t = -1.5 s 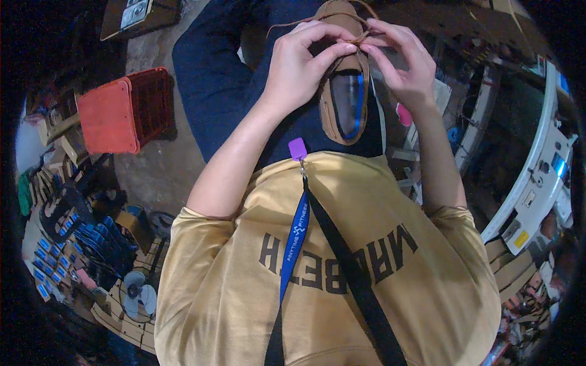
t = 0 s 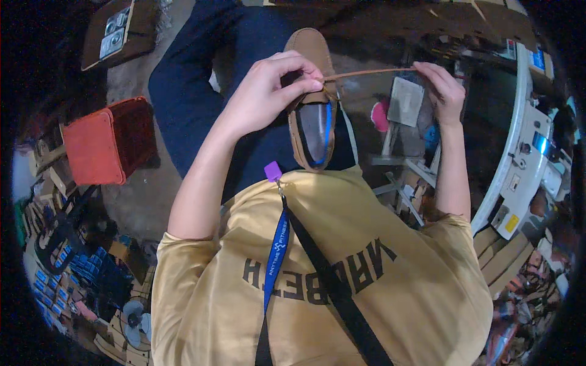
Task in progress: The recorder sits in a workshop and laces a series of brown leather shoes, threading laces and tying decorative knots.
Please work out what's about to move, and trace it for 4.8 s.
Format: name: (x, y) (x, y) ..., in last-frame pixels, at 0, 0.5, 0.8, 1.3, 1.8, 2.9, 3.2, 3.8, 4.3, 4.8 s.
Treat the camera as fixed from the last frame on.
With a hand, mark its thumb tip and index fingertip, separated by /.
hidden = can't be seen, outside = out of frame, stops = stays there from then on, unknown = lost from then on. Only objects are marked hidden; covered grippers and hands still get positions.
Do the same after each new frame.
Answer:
brown leather lace: (366, 72) (388, 56) (367, 73) (332, 54) (334, 62) (328, 68) (349, 138) (329, 76) (330, 85) (338, 73)
left hand: (318, 85)/(313, 79) (314, 99)/(324, 86) (313, 101)/(325, 88) (313, 99)/(326, 88) (322, 87)/(321, 75) (322, 72)/(318, 63) (322, 70)/(315, 62) (319, 76)/(315, 67) (321, 75)/(318, 64) (322, 84)/(318, 70)
right hand: (425, 80)/(416, 63) (434, 52)/(437, 44) (353, 36)/(349, 26) (333, 49)/(331, 41) (332, 63)/(327, 52) (328, 115)/(329, 104) (384, 214)/(379, 204) (330, 65)/(324, 53) (337, 106)/(343, 93) (351, 74)/(353, 65)

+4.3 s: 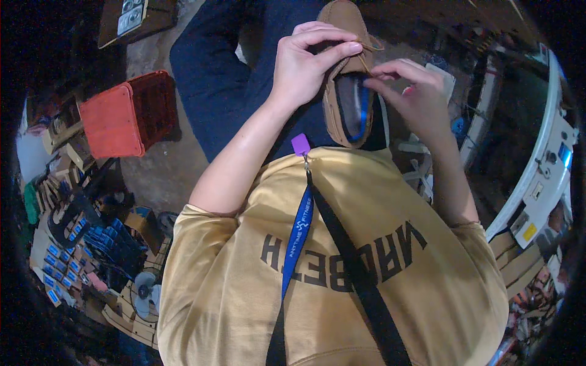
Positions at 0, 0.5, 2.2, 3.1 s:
brown leather lace: (365, 62) (375, 50) (423, 80) (372, 42)
right hand: (372, 84)/(378, 72) (389, 53)/(391, 44) (504, 147)/(493, 145) (379, 51)/(376, 48)

